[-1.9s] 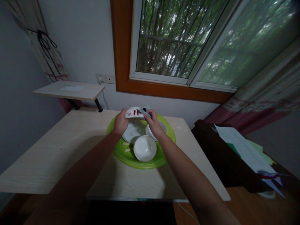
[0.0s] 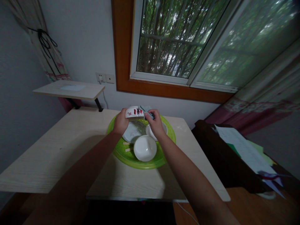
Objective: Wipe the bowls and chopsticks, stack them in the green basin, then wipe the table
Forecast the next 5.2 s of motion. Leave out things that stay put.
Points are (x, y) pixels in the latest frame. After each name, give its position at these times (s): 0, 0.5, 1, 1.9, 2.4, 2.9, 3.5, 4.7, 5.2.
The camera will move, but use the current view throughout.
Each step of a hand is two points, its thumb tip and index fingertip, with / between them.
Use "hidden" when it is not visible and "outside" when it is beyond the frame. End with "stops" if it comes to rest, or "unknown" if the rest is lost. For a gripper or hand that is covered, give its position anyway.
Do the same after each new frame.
white bowl with red and black pattern: (135, 112) (135, 112) (135, 112) (136, 113) (137, 113) (138, 118) (139, 119) (138, 118) (135, 110)
grey wiping cloth: (147, 111) (146, 111) (146, 112) (147, 111) (151, 113) (145, 116) (149, 117) (145, 115) (145, 109)
right hand: (146, 114)/(148, 114) (146, 114)/(147, 114) (145, 114)/(147, 115) (146, 114)/(148, 115) (149, 112)/(148, 111) (145, 116)/(143, 115) (147, 115)/(145, 115) (146, 116)/(143, 115) (145, 115)/(144, 109)

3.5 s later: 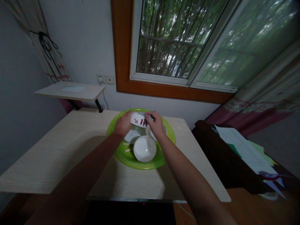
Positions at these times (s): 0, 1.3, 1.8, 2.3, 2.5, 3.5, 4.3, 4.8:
white bowl with red and black pattern: (139, 119) (138, 119) (135, 111) (141, 116) (142, 116) (141, 117) (141, 118) (141, 121)
grey wiping cloth: (149, 117) (144, 116) (145, 109) hidden hidden hidden hidden (145, 118)
left hand: (130, 120)/(134, 111) (129, 120)/(132, 112) (128, 118)/(129, 109) (132, 119)/(132, 110) (134, 119)/(135, 112) (133, 119)/(134, 113) (133, 119)/(134, 114) (131, 122)/(134, 119)

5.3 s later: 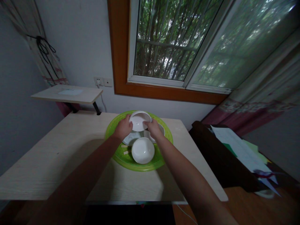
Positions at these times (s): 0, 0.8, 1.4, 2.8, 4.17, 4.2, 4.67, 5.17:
white bowl with red and black pattern: (140, 121) (140, 121) (138, 124) (141, 120) (140, 126) (140, 126) (138, 127) (139, 125)

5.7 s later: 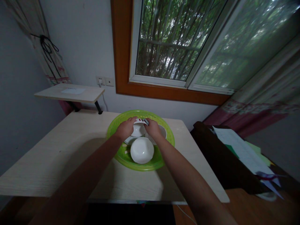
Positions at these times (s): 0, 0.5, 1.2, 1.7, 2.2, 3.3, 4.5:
white bowl with red and black pattern: (139, 127) (139, 122) (135, 121) (137, 125) (137, 123) (138, 120) (138, 120)
grey wiping cloth: (146, 121) (143, 119) (139, 117) (136, 123) (134, 128) (132, 127) (132, 126)
left hand: (131, 125)/(137, 118) (135, 118)/(134, 113) (128, 113)/(128, 115) (133, 117)/(132, 116) (132, 116)/(131, 115) (131, 115)/(131, 116) (130, 114)/(130, 116)
right hand: (146, 125)/(143, 122) (144, 124)/(143, 120) (147, 117)/(142, 115) (137, 125)/(135, 124) (138, 132)/(130, 132) (136, 130)/(128, 126) (135, 132)/(127, 124)

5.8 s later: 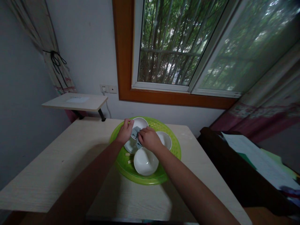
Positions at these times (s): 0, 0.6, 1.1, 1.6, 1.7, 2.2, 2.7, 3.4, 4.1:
grey wiping cloth: (136, 135) (137, 132) (136, 134) (135, 134) (134, 134) (136, 134) (137, 131) (136, 131) (145, 126)
right hand: (138, 136)/(139, 138) (137, 135)/(135, 129) (135, 136)/(139, 140) (134, 136)/(136, 140) (135, 136)/(138, 139) (137, 137)/(138, 139) (135, 141)/(132, 126) (135, 136)/(133, 133) (151, 125)/(149, 127)

